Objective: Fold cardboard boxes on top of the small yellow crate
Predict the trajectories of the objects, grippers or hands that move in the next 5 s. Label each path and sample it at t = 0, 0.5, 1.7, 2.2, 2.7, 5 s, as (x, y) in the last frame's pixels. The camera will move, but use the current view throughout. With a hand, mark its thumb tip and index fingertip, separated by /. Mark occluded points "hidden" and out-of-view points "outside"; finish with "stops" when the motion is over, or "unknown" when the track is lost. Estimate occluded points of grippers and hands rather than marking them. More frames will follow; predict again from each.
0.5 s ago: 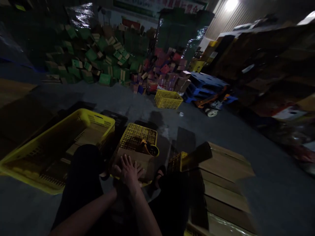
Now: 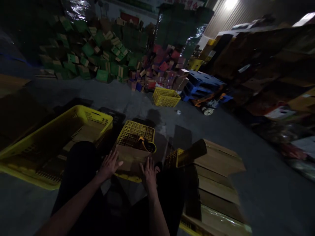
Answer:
left hand: (121, 162)/(119, 152) (129, 175)/(132, 167) unknown

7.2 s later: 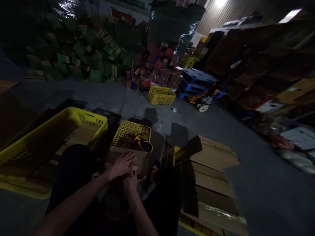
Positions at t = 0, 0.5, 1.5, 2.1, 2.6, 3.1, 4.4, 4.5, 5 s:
left hand: (135, 167)/(137, 158) (119, 168)/(116, 156) (125, 161)/(122, 151) unknown
right hand: (123, 172)/(122, 168) (136, 169)/(142, 162) (138, 165)/(138, 157) (122, 169)/(126, 161) (105, 166)/(114, 155) (137, 167)/(143, 160) (134, 172)/(142, 165) (135, 172)/(143, 165) (139, 161)/(145, 155)

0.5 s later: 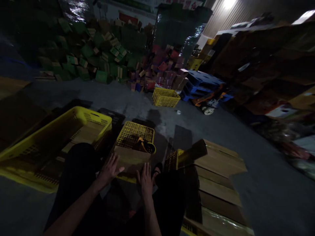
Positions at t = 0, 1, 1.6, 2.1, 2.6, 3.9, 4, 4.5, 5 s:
left hand: (122, 168)/(119, 156) (127, 162)/(125, 152) unknown
right hand: (139, 170)/(144, 163) (141, 166)/(140, 158) (125, 170)/(128, 161) (108, 166)/(117, 154) (139, 168)/(146, 161) (136, 173)/(144, 166) (137, 173)/(145, 167) (141, 162)/(147, 157) (131, 173)/(139, 164)

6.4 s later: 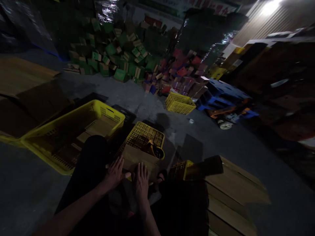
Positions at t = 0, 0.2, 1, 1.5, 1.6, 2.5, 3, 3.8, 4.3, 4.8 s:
left hand: (128, 172)/(125, 160) (125, 165)/(125, 156) (132, 168)/(127, 155) (148, 176)/(148, 165) (152, 179)/(152, 169) (124, 164)/(126, 156) (119, 156)/(121, 151) (131, 171)/(127, 156) (142, 180)/(152, 172) (147, 177)/(154, 170)
right hand: (134, 173)/(138, 164) (127, 170)/(128, 159) (148, 171)/(155, 164) (145, 186)/(150, 174) (147, 186)/(149, 174) (136, 177)/(143, 168) (122, 159)/(123, 150) (145, 177)/(149, 170) (150, 178)/(151, 170) (151, 179)/(151, 171)

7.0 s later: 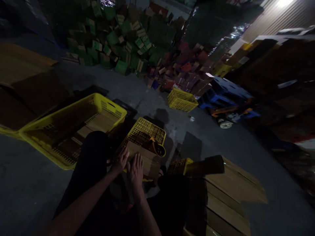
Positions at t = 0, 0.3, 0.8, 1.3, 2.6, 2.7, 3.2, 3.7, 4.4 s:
left hand: (127, 156)/(129, 151) (123, 150)/(127, 147) (134, 166)/(130, 153) (139, 170)/(137, 155) (129, 166)/(132, 157) (129, 165)/(130, 155) (132, 165)/(131, 153) (138, 164)/(140, 156) (137, 166)/(142, 160)
right hand: (129, 163)/(136, 155) (122, 157)/(125, 147) (145, 167)/(149, 159) (150, 173)/(155, 165) (140, 175)/(142, 165) (147, 179)/(149, 170) (152, 173)/(155, 166) (151, 172)/(154, 164) (151, 172)/(153, 163)

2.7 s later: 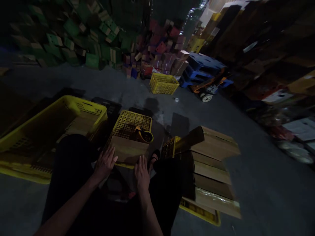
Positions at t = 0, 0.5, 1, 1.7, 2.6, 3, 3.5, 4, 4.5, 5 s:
left hand: (116, 157)/(116, 147) (119, 156)/(117, 146) (126, 154)/(127, 146) (125, 156)/(129, 149) (108, 143)/(112, 139) (117, 152)/(115, 143) (121, 158)/(119, 147) (124, 161)/(127, 152) (122, 162)/(125, 153) (117, 155)/(116, 146)
right hand: (137, 164)/(139, 156) (142, 158)/(144, 151) (140, 157)/(143, 149) (140, 157)/(142, 149) (107, 152)/(110, 142) (138, 157)/(141, 149) (138, 164)/(141, 155) (136, 163)/(136, 154) (126, 162)/(127, 153) (129, 161)/(130, 152)

